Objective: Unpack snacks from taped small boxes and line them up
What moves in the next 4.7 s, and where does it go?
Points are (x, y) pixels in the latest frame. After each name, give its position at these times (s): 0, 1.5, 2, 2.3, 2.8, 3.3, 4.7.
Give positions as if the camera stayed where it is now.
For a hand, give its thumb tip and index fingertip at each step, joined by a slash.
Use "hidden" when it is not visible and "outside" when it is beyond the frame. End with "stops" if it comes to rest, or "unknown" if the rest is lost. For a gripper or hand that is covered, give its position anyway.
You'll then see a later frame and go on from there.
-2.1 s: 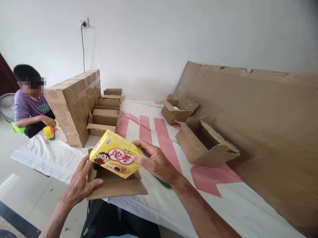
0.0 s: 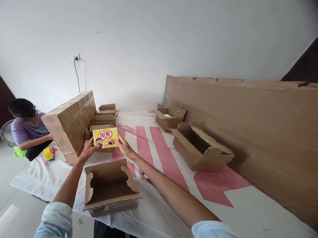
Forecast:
yellow snack box: (106, 138) (104, 147) (100, 156) (100, 151) (101, 150) stops
open small cardboard box: (110, 188) (110, 188) (111, 188) (111, 193) (111, 195) (111, 190) (111, 198)
left hand: (102, 146)/(100, 137) (100, 157)/(97, 146) (97, 161)/(93, 154) (99, 153)/(94, 148) (102, 156)/(101, 155) (105, 151)/(105, 153) (98, 171)/(98, 167)
right hand: (113, 140)/(111, 131) (115, 154)/(111, 146) (126, 160)/(120, 166) (127, 170)/(128, 176) (127, 171)/(131, 177) stops

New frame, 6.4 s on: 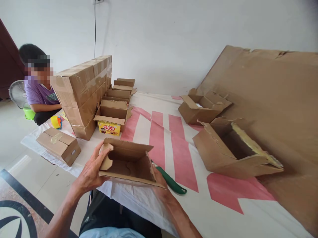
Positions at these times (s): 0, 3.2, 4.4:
open small cardboard box: (128, 164) (105, 128) (108, 122)
left hand: (110, 175)/(112, 148) (110, 143)/(100, 137) (114, 132)/(109, 136)
right hand: (149, 167)/(141, 157) (114, 146)/(121, 130) (158, 164)/(157, 162)

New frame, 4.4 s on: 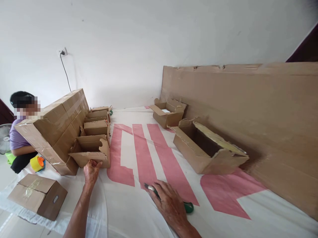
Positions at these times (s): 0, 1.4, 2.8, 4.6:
open small cardboard box: (92, 151) (101, 137) (95, 138) (90, 149)
green utility knife: (168, 199) (172, 193) (171, 195) (163, 196)
small taped cardboard box: (38, 196) (38, 196) (38, 196) (101, 210)
left hand: (100, 162)/(97, 167) (102, 146)/(100, 152) (98, 147)/(96, 149) (74, 215)/(74, 201)
right hand: (151, 189)/(151, 185) (153, 186)/(151, 183) (153, 185)/(150, 185) (159, 197)/(161, 195)

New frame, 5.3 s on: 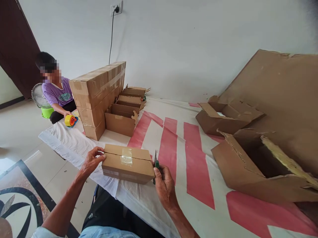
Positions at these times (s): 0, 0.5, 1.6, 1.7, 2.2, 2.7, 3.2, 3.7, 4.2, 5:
green utility knife: (157, 165) (158, 160) (129, 151) (128, 150) (135, 152) (181, 158) (149, 170) (145, 175) (142, 175) (178, 184)
small taped cardboard box: (128, 163) (128, 163) (127, 163) (127, 163) (127, 162) (128, 160) (135, 158) (135, 158) (135, 158) (131, 159)
left hand: (107, 157)/(105, 153) (106, 155)/(106, 155) (106, 157)/(107, 156) (107, 156)/(107, 155) (106, 156)/(108, 155) (106, 152)/(108, 148) (130, 167)/(129, 156) (132, 168)/(136, 173) (131, 160)/(126, 162) (106, 148)/(107, 148)
right hand: (155, 167)/(152, 165) (156, 159)/(152, 160) (125, 148)/(132, 153) (125, 147)/(131, 152) (139, 152)/(146, 155) (179, 158)/(171, 156) (156, 172)/(154, 167) (148, 175)/(145, 171) (147, 177)/(144, 170) (178, 185)/(179, 187)

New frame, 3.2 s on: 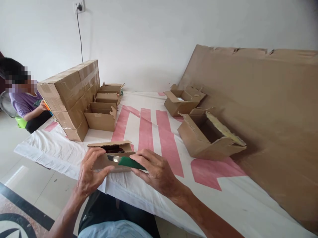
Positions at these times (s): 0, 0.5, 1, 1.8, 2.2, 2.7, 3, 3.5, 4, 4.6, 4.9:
green utility knife: (127, 162) (125, 167) (123, 168) (156, 167) (161, 171) (164, 178) (165, 183) stops
left hand: (110, 163)/(108, 154) (112, 164)/(116, 168) (110, 157)/(107, 159) (88, 150)/(90, 150) (91, 151)/(92, 148) (97, 158)/(97, 146) (100, 160)/(99, 146) (101, 161)/(101, 146) (102, 177)/(99, 140) stops
right hand: (132, 163)/(130, 159) (126, 167)/(124, 164) (126, 169)/(123, 163) (155, 168)/(157, 170) (152, 164)/(150, 161) (124, 156)/(123, 154) (103, 159)/(107, 164) (128, 180)/(134, 188) (129, 169)/(133, 178) (136, 152)/(138, 153) (129, 153)/(131, 154)

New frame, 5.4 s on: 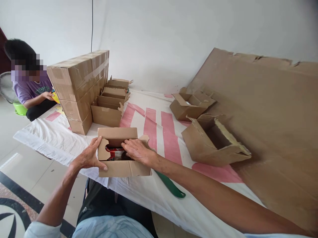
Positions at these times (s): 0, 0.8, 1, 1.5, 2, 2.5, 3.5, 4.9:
small taped cardboard box: (121, 153) (121, 153) (121, 152) (124, 153) (132, 158) (144, 159) stops
red snack packet: (117, 153) (118, 152) (120, 151) (132, 150) (143, 134) (121, 124) (139, 110) (140, 105)
left hand: (108, 170)/(102, 134) (107, 168)/(102, 134) (107, 167)/(101, 133) (107, 167)/(103, 133) (110, 161)/(108, 136) (121, 131)/(115, 119) (131, 123)/(128, 116) (132, 123)/(125, 121)
right hand: (128, 150)/(124, 149) (125, 147)/(126, 151) (124, 145)/(125, 148) (134, 134)/(133, 141) (150, 118)/(147, 121) (142, 126)/(138, 127) (142, 104)/(137, 107) (144, 110)/(135, 114)

